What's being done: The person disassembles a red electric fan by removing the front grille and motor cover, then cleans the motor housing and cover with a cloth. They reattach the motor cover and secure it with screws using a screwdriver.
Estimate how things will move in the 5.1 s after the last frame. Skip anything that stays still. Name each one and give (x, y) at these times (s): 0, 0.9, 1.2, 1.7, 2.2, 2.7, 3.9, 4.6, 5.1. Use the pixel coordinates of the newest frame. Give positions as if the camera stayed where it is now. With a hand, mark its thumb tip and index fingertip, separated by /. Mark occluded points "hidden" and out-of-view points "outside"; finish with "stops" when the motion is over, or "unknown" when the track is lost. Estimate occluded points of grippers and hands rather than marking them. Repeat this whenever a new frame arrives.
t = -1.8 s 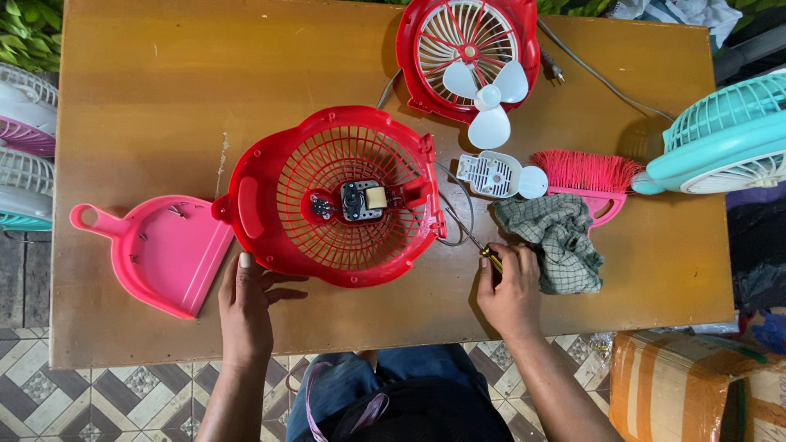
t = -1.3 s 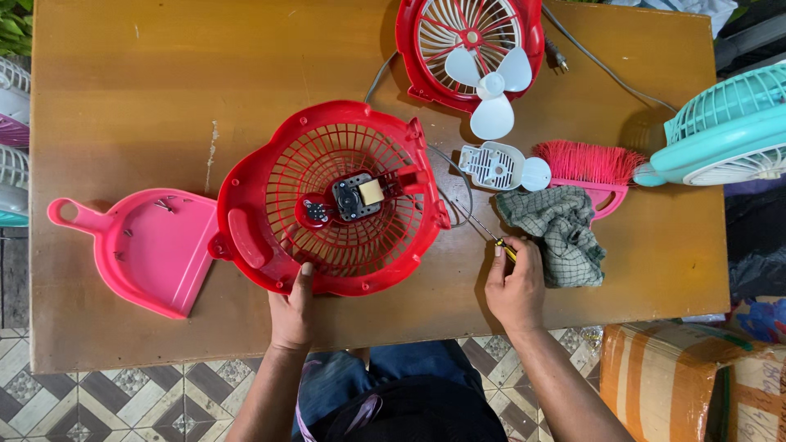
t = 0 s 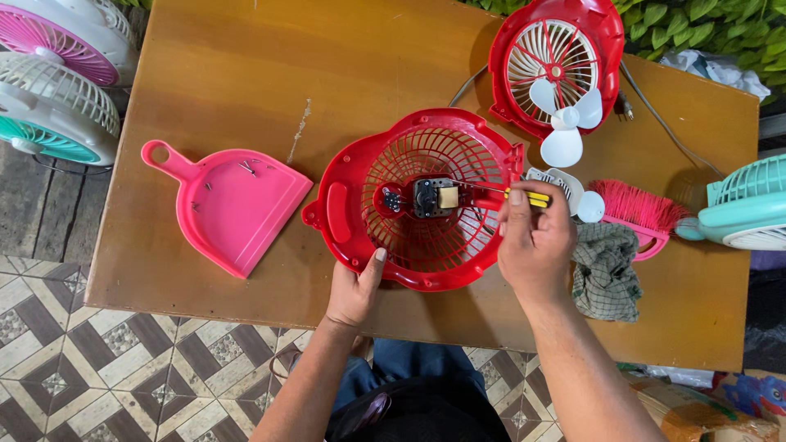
yellow-handled screwdriver: (516, 195) (475, 186) (471, 186) (472, 186) (457, 183) hidden hidden (478, 187) (471, 224)
right hand: (513, 193)/(515, 189) (464, 185)/(472, 176) (459, 186)/(467, 178) (458, 187)/(468, 177) (444, 186)/(455, 176) (428, 167)/(440, 157) (421, 166)/(442, 151) (449, 184)/(460, 180) (453, 228)/(458, 217)

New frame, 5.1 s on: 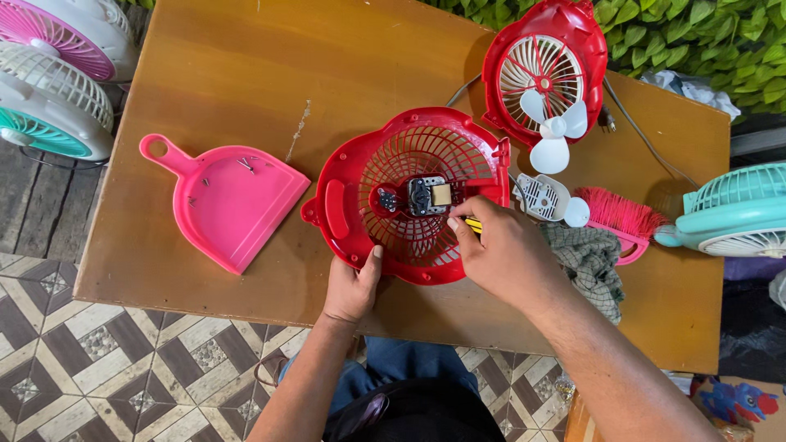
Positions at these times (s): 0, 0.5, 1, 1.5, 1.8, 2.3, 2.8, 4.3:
red fan rear housing with motor: (411, 196) (412, 196) (411, 197) (409, 195) (410, 195) (409, 194) (406, 195) (451, 168)
yellow-handled screwdriver: (470, 223) (464, 223) (442, 197) hidden hidden hidden hidden (666, 265)
right hand: (453, 227)/(457, 217) (447, 230)/(457, 218) (436, 198)/(457, 187) (431, 218)/(433, 197) (439, 209)/(440, 191) (437, 209)/(447, 174) (437, 199)/(457, 185) (522, 276)/(535, 254)

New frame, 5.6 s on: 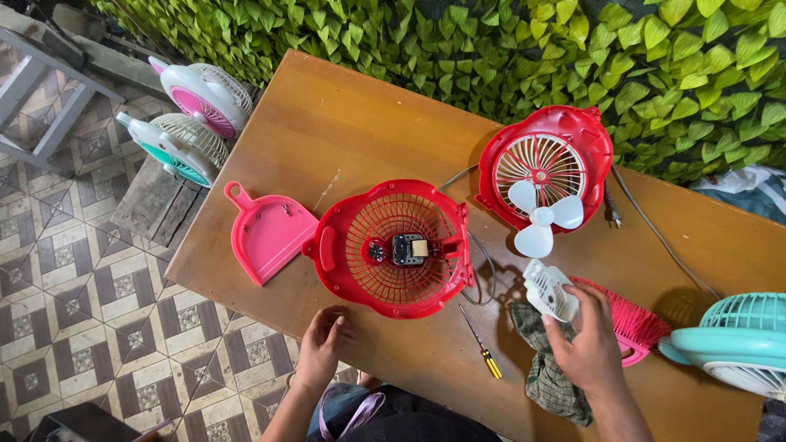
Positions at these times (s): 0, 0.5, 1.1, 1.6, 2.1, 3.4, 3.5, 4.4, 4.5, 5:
white slotted motor cover: (550, 292) (522, 317) (433, 368) (402, 251) (390, 232) (397, 261) stops
left hand: (342, 319)/(346, 310) (336, 325)/(340, 316) (419, 402)/(410, 317) (393, 280)/(378, 222) (399, 263)/(353, 218) (359, 271)/(366, 250) (357, 273)/(365, 251) (357, 275)/(365, 247) (356, 273)/(362, 250) (355, 270)/(359, 259)
right hand: (550, 317)/(569, 289) (557, 306)/(519, 312) (450, 339)/(436, 345) (464, 399)/(460, 389) (465, 379)/(462, 365) (402, 285)/(396, 234) stops

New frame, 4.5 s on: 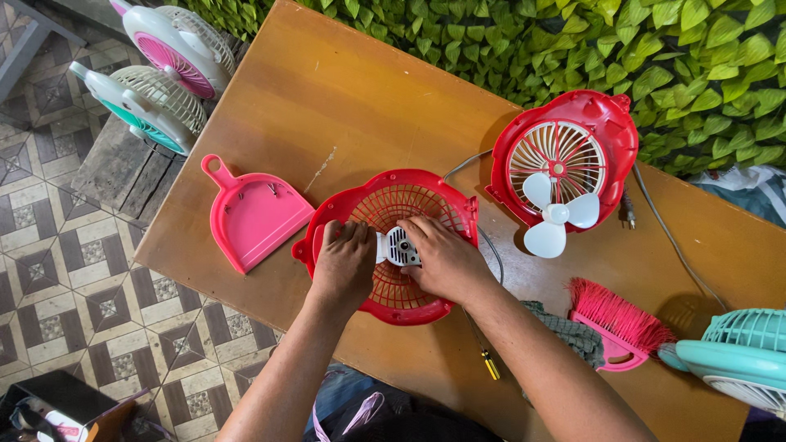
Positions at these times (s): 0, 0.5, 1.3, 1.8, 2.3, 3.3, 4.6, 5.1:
yellow-handled screwdriver: (485, 354) (485, 354) (485, 354) (485, 354) (485, 354) (485, 354) (479, 338) (482, 339)
white slotted motor cover: (400, 246) (399, 244) (397, 244) (397, 242) (399, 245) (405, 245) (414, 242) (413, 234)
left hand: (359, 259)/(367, 236) (358, 256)/(364, 244) (361, 257)/(362, 246) (362, 260)/(364, 247) (365, 258)/(369, 240) (397, 273)/(393, 219) (401, 270)/(397, 207) (271, 219)/(271, 210)
right hand: (405, 273)/(404, 221) (403, 272)/(404, 220) (407, 267)/(408, 217) (408, 270)/(411, 223) (411, 270)/(415, 225) (409, 271)/(416, 226) (478, 354)/(495, 328) (480, 354)/(495, 341)

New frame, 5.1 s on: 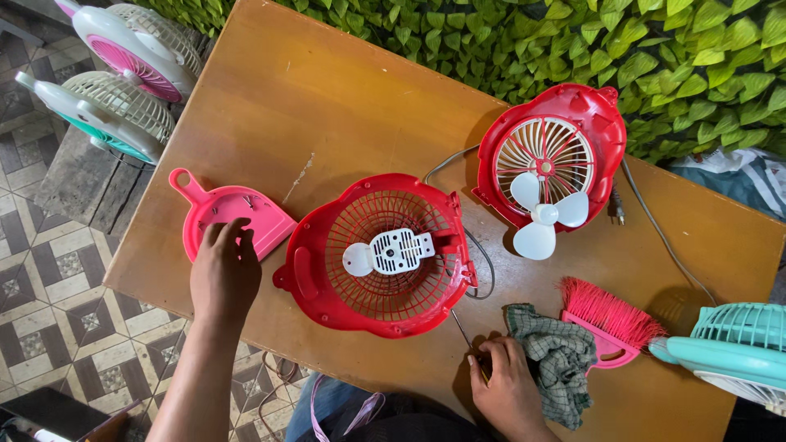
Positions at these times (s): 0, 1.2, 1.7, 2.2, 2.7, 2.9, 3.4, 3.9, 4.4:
yellow-handled screwdriver: (473, 350) (508, 372) (484, 340) (494, 279) (453, 226) (438, 223) (457, 243) (420, 238) (409, 234)
small metal screw: hidden (199, 231) (445, 325) (467, 281) hidden hidden hidden hidden hidden
left hand: (248, 236)/(248, 225) (206, 236)/(205, 238) (442, 310)/(445, 320) (399, 282)/(389, 246) (396, 279)/(390, 226) (393, 283)/(389, 230) (388, 281)/(388, 233) (382, 279)/(388, 235) (381, 281)/(383, 238)
right hand: (472, 359)/(486, 345) (502, 372)/(507, 367) (453, 338)/(458, 322) (473, 288)/(473, 279) (446, 246)/(448, 245) (440, 238)/(443, 235) (447, 259)/(448, 254) (427, 253)/(434, 256) (433, 258)/(434, 258)

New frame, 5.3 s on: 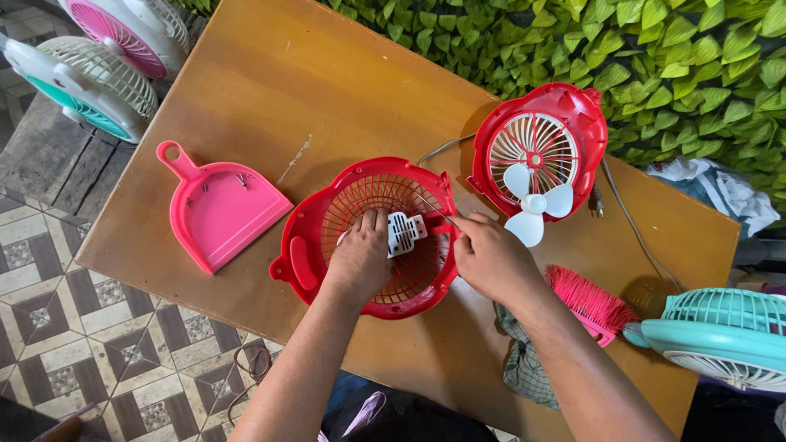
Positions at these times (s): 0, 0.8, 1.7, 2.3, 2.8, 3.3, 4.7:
yellow-handled screwdriver: (445, 215) (470, 233) (455, 238) hidden hidden hidden hidden
right hand: (457, 236)/(453, 217) (464, 236)/(465, 232) (447, 242)/(452, 231) (436, 236)/(446, 231) (439, 234)/(451, 231) (430, 230)/(438, 228) (439, 241)/(437, 212)

